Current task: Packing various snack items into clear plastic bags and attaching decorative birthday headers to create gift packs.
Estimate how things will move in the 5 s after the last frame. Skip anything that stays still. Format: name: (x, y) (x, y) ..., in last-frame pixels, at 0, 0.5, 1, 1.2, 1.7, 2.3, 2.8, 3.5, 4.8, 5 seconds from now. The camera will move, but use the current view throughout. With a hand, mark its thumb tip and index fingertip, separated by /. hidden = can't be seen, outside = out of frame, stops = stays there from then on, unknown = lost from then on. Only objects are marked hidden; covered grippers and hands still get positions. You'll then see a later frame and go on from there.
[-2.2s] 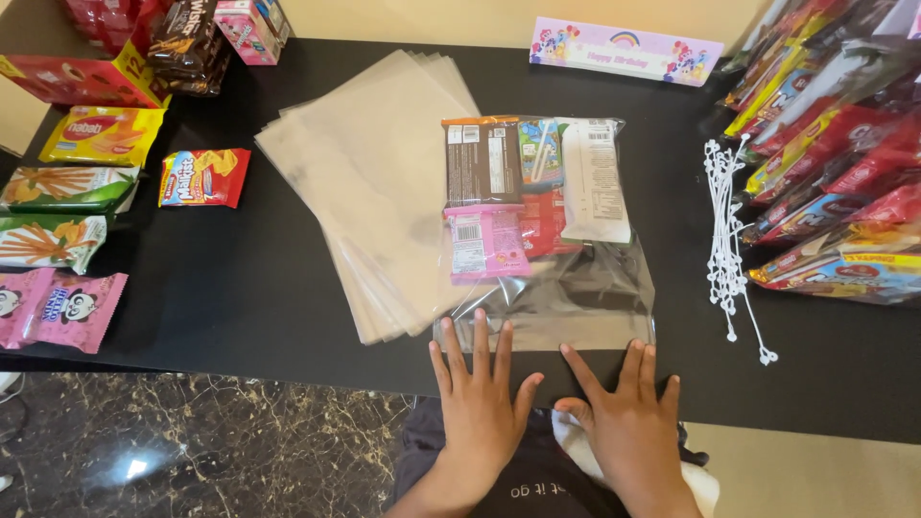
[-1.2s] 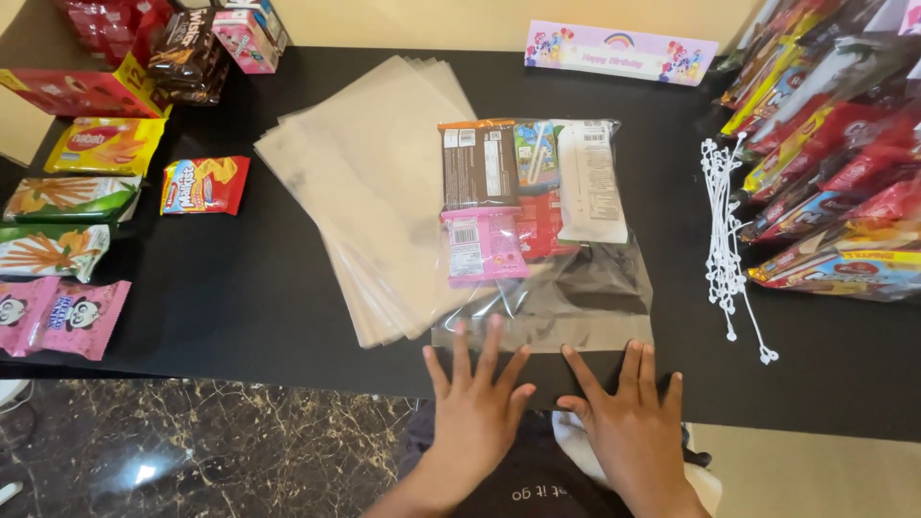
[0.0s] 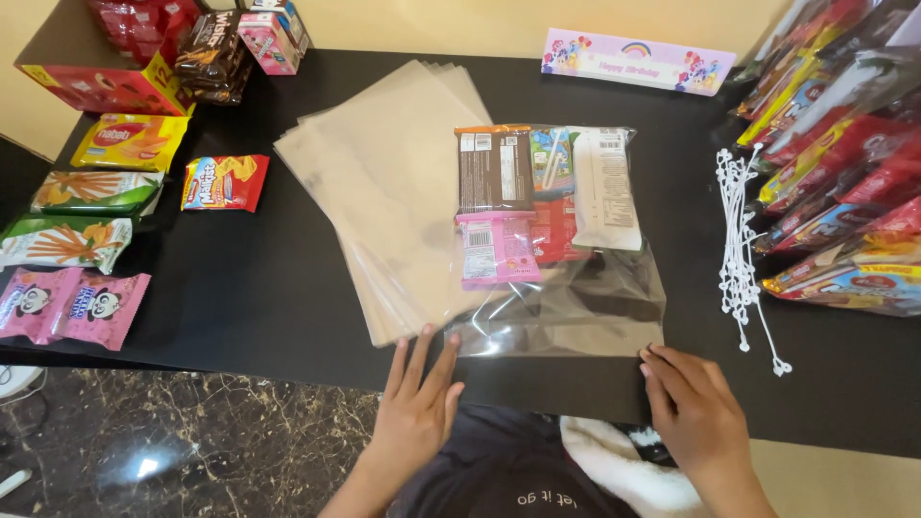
left hand: (463, 385)/(457, 348) (464, 374)/(452, 365) (440, 354)/(458, 322) (434, 347)/(457, 321) (444, 342)/(458, 320) (444, 313)/(434, 286) (446, 305)/(431, 282) (444, 303)/(443, 308) (502, 312)/(476, 279) (534, 321)/(557, 279)
right hand: (651, 370)/(645, 355) (647, 372)/(647, 357) (653, 355)/(638, 320) (654, 341)/(640, 314) (667, 328)/(656, 325) (662, 318)/(660, 318) (661, 314)/(667, 313) (644, 336)/(649, 304) (645, 310)/(627, 288) (643, 311)/(627, 288)

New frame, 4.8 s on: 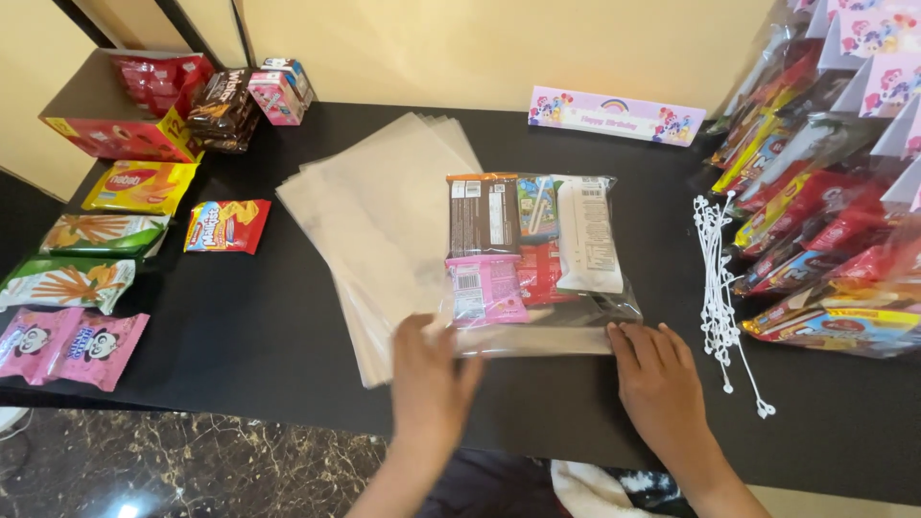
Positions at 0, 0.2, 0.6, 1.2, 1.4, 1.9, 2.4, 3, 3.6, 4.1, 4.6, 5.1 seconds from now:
clear plastic bag filled with snacks: (535, 266) (537, 266) (534, 264) (536, 256) (541, 242) (561, 175) (570, 192) (570, 194) (576, 197) (575, 192) (578, 185) (585, 189)
left hand: (490, 354)/(466, 321) (523, 362)/(543, 322) (511, 339)/(532, 303) (503, 344)/(530, 298) (514, 313)/(527, 292) (512, 141)/(526, 135) (520, 122)/(540, 112) (500, 131)/(506, 121) (474, 116)/(485, 102) (498, 135)/(497, 94) (492, 124)/(495, 88) (499, 153)/(504, 131)
right hand: (629, 351)/(612, 330) (628, 352)/(611, 329) (622, 352)/(611, 326) (578, 340)/(555, 317) (600, 315)/(572, 296) (614, 143)/(585, 146) (639, 131)/(609, 134) (637, 140)/(619, 146) (643, 153)/(616, 155) (652, 141)/(629, 115) (734, 154)/(745, 111) (704, 109)/(697, 105)

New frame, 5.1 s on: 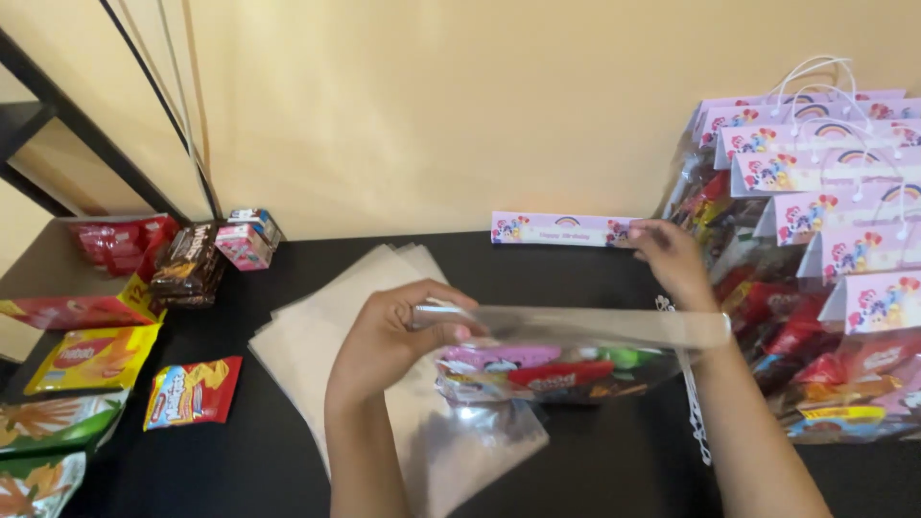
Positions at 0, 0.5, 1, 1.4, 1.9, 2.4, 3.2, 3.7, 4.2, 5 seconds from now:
clear plastic bag filled with snacks: (558, 360) (549, 347) (537, 351) (539, 359) (540, 362) (548, 347) stops
pink Happy Birthday header card: (566, 230) (563, 230) (560, 199) (644, 176) (561, 307) (558, 287) (562, 283) (562, 285) (563, 296) (557, 296)
left hand: (472, 331)/(473, 310) (468, 326)/(474, 312) (464, 326)/(469, 310) (463, 326)/(463, 306) (453, 324)/(459, 313) (457, 315)/(436, 272) (445, 316)/(432, 271) (416, 306)/(416, 284) (413, 305)/(413, 294) (410, 303)/(411, 279)
right hand: (642, 229)/(635, 224) (623, 223)/(615, 214) (630, 199)/(628, 191) (715, 223)/(718, 202) (697, 293)/(685, 271) (680, 280)/(667, 257) (673, 302)/(670, 261) (671, 299)/(670, 259) (676, 305)/(670, 267) (669, 310)/(663, 278)

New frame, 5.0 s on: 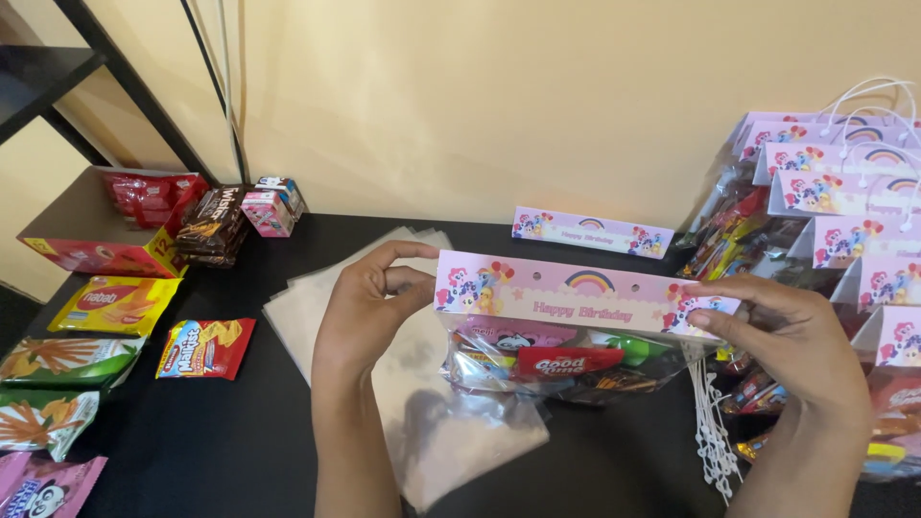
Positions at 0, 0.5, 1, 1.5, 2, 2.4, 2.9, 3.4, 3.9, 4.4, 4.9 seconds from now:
pink Happy Birthday header card: (584, 294) (584, 294) (584, 297) (582, 300) (584, 295) (583, 290) (586, 286) (586, 286) (585, 290) (583, 280) (584, 273)
left hand: (438, 282)/(441, 258) (437, 281)/(443, 265) (436, 280)/(439, 269) (431, 284)/(434, 274) (429, 275)/(438, 268) (455, 283)/(446, 248) (459, 275)/(450, 256) (459, 275)/(451, 255) (483, 288)/(469, 251) (489, 271)/(486, 259) (490, 264)/(482, 255)
right hand: (699, 320)/(696, 287) (699, 318)/(693, 289) (697, 321)/(690, 298) (695, 320)/(692, 298) (694, 317)/(693, 290) (693, 313)/(690, 287) (693, 312)/(694, 285) (695, 313)/(697, 285) (693, 311)/(694, 287) (687, 304)/(690, 279) (685, 293)/(708, 247)

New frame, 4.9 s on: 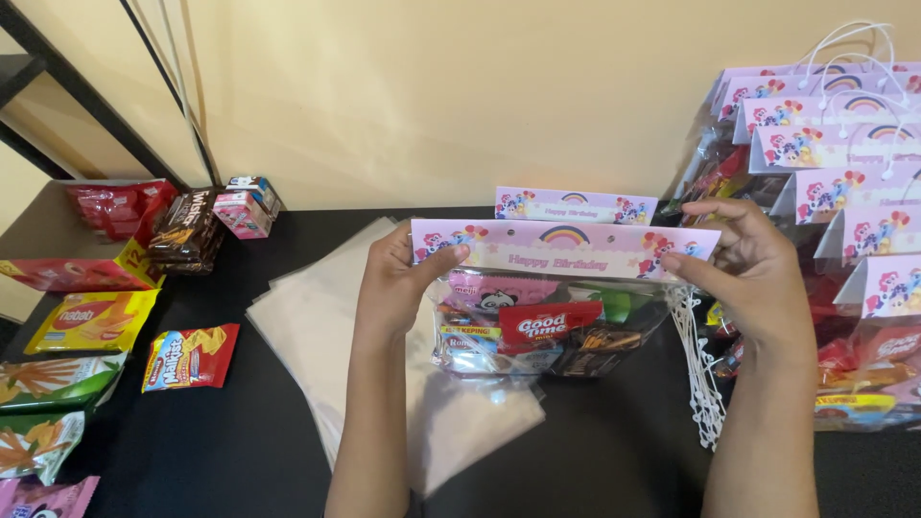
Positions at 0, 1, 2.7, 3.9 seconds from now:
white plastic loop tie: hidden hidden (763, 460) (663, 450)
right hand: (668, 263)/(688, 213) (668, 255)/(689, 214) outside/(895, 517) (683, 465)/(678, 432)

